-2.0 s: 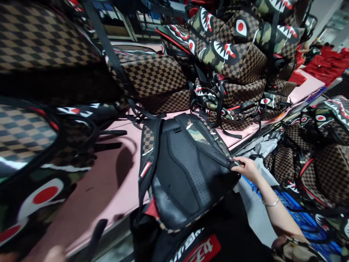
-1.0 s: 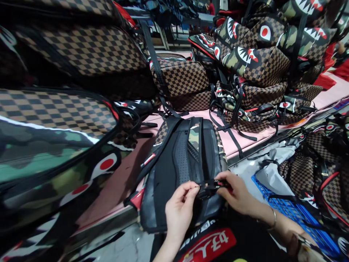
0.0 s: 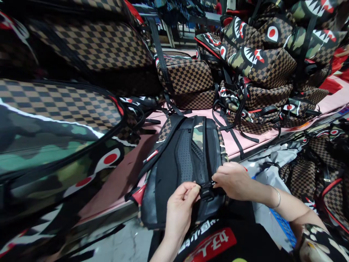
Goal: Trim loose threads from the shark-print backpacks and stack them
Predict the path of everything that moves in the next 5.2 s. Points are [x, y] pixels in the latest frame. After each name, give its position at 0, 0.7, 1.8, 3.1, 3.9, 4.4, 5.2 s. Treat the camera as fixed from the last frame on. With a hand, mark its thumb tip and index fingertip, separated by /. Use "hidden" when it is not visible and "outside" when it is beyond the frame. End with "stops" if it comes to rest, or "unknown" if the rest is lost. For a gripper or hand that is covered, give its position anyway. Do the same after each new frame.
shark-print backpack with black padded back: [184, 169] [182, 169] [171, 169] [167, 171] [168, 172] [167, 171] [170, 173]
thread snips with red handle wrap: [207, 184] [202, 165] [195, 167] [209, 157] [203, 168] [223, 179] [220, 179]
left hand: [198, 186]/[196, 192] [190, 170]/[189, 172] [184, 173]/[184, 169] [181, 172]/[182, 166] [190, 172]/[194, 176] [182, 173]/[185, 178] [187, 171]/[186, 177]
right hand: [214, 185]/[218, 185] [197, 168]/[203, 173] [191, 170]/[196, 175] [208, 161]/[209, 162] [205, 169]/[206, 168] [219, 187]/[215, 178] [220, 193]/[208, 178]

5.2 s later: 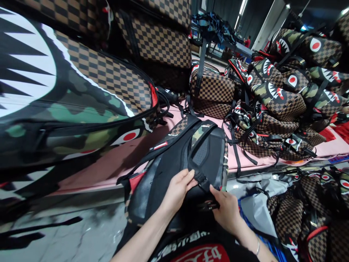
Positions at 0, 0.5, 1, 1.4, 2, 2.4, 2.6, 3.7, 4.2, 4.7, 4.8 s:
shark-print backpack with black padded back: [179, 169] [180, 169] [180, 168] [181, 167] [179, 168] [179, 169] [179, 170] [187, 166] [189, 169] [191, 171] [192, 171]
thread snips with red handle wrap: [221, 191] [215, 180] [214, 181] [212, 181] [215, 181] [236, 175] [217, 178] hidden [225, 205] [230, 191] [228, 193]
left hand: [197, 172]/[193, 178] [200, 174]/[197, 177] [202, 174]/[198, 179] [201, 174]/[199, 180] [204, 169]/[196, 179] [202, 169]/[195, 178] [199, 169]/[194, 176] [195, 174]/[192, 178] [197, 176]/[192, 179] [216, 217]/[230, 222] [211, 221]/[223, 215]
right hand: [218, 205]/[210, 186] [218, 181]/[216, 176] [216, 182]/[213, 177] [212, 181]/[210, 179] [216, 177]/[212, 183] [226, 171]/[228, 182] [211, 183]/[211, 180] unknown

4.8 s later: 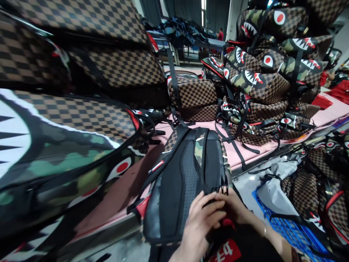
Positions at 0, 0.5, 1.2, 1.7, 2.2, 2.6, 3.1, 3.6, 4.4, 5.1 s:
shark-print backpack with black padded back: [187, 182] [187, 183] [186, 179] [187, 180] [183, 181] [181, 183] [178, 190] [184, 188] [177, 192] [173, 192]
thread snips with red handle wrap: [230, 190] [224, 201] [205, 180] [193, 198] [188, 202] [188, 203] [170, 210] [193, 202] [200, 187] [169, 196]
left hand: [216, 222]/[226, 214] [140, 206]/[141, 220] [193, 204]/[194, 203] [176, 206]/[176, 199] [170, 209]/[174, 208] [153, 212]/[169, 213] [142, 223]/[143, 217] [154, 209]/[161, 209] [148, 188]/[151, 193] [140, 200]/[144, 196]

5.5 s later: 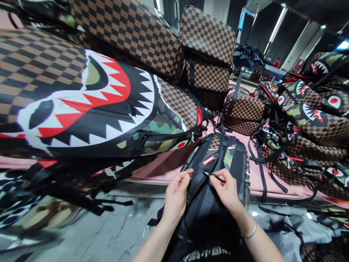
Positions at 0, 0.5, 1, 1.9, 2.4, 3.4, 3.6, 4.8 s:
thread snips with red handle wrap: [215, 177] [220, 171] [218, 173] [212, 176] [211, 172] [216, 171] [214, 183] [215, 174]
left hand: [190, 174]/[190, 173] [186, 165]/[181, 168] [181, 176]/[180, 170] [201, 164]/[200, 166] [203, 166]/[201, 167] unknown
right hand: [214, 175]/[214, 178] [211, 171]/[216, 174] [210, 171]/[216, 175] [212, 180]/[212, 176] [211, 178]/[211, 172] [218, 157]/[216, 159] [213, 165]/[214, 166] [212, 175]/[212, 174]

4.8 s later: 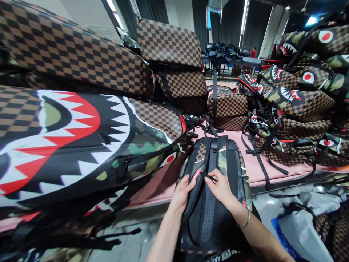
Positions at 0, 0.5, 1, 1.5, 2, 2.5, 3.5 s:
shark-print backpack with black padded back: [212, 191] [211, 190] [210, 190] [209, 191] [209, 192] [209, 193] [207, 196]
thread snips with red handle wrap: [210, 178] [213, 178] [213, 178] [213, 177] [212, 180] [211, 167] [205, 164]
left hand: [198, 181]/[198, 175] [198, 181]/[198, 175] [199, 181]/[198, 175] [198, 181]/[198, 175] [196, 178]/[194, 170] [193, 180]/[190, 170] [189, 182]/[190, 172]
right hand: [207, 179]/[208, 178] [208, 177]/[209, 178] [207, 175]/[208, 176] [207, 175]/[209, 175] [208, 168]/[209, 171] [208, 167]/[206, 165] [201, 167]/[200, 167]

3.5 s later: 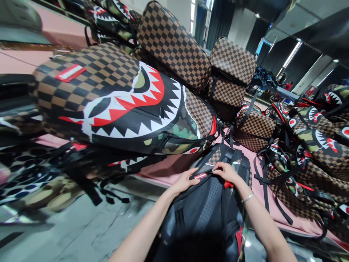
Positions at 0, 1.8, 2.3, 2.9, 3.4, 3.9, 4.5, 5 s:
shark-print backpack with black padded back: [210, 204] [208, 203] [208, 204] [209, 204] [212, 196] [219, 197] [217, 189] [220, 187]
thread snips with red handle wrap: [219, 171] [214, 171] [215, 171] [214, 175] [239, 202] [233, 205] [234, 204] [245, 167]
left hand: [201, 181]/[203, 171] [198, 170]/[199, 173] unknown
right hand: [215, 172]/[213, 172] [213, 171]/[211, 169] [210, 172]/[210, 171] [211, 175]/[210, 173] [242, 202]/[239, 198] [226, 204]/[229, 211] [229, 203]/[231, 203] [245, 170]/[246, 169]

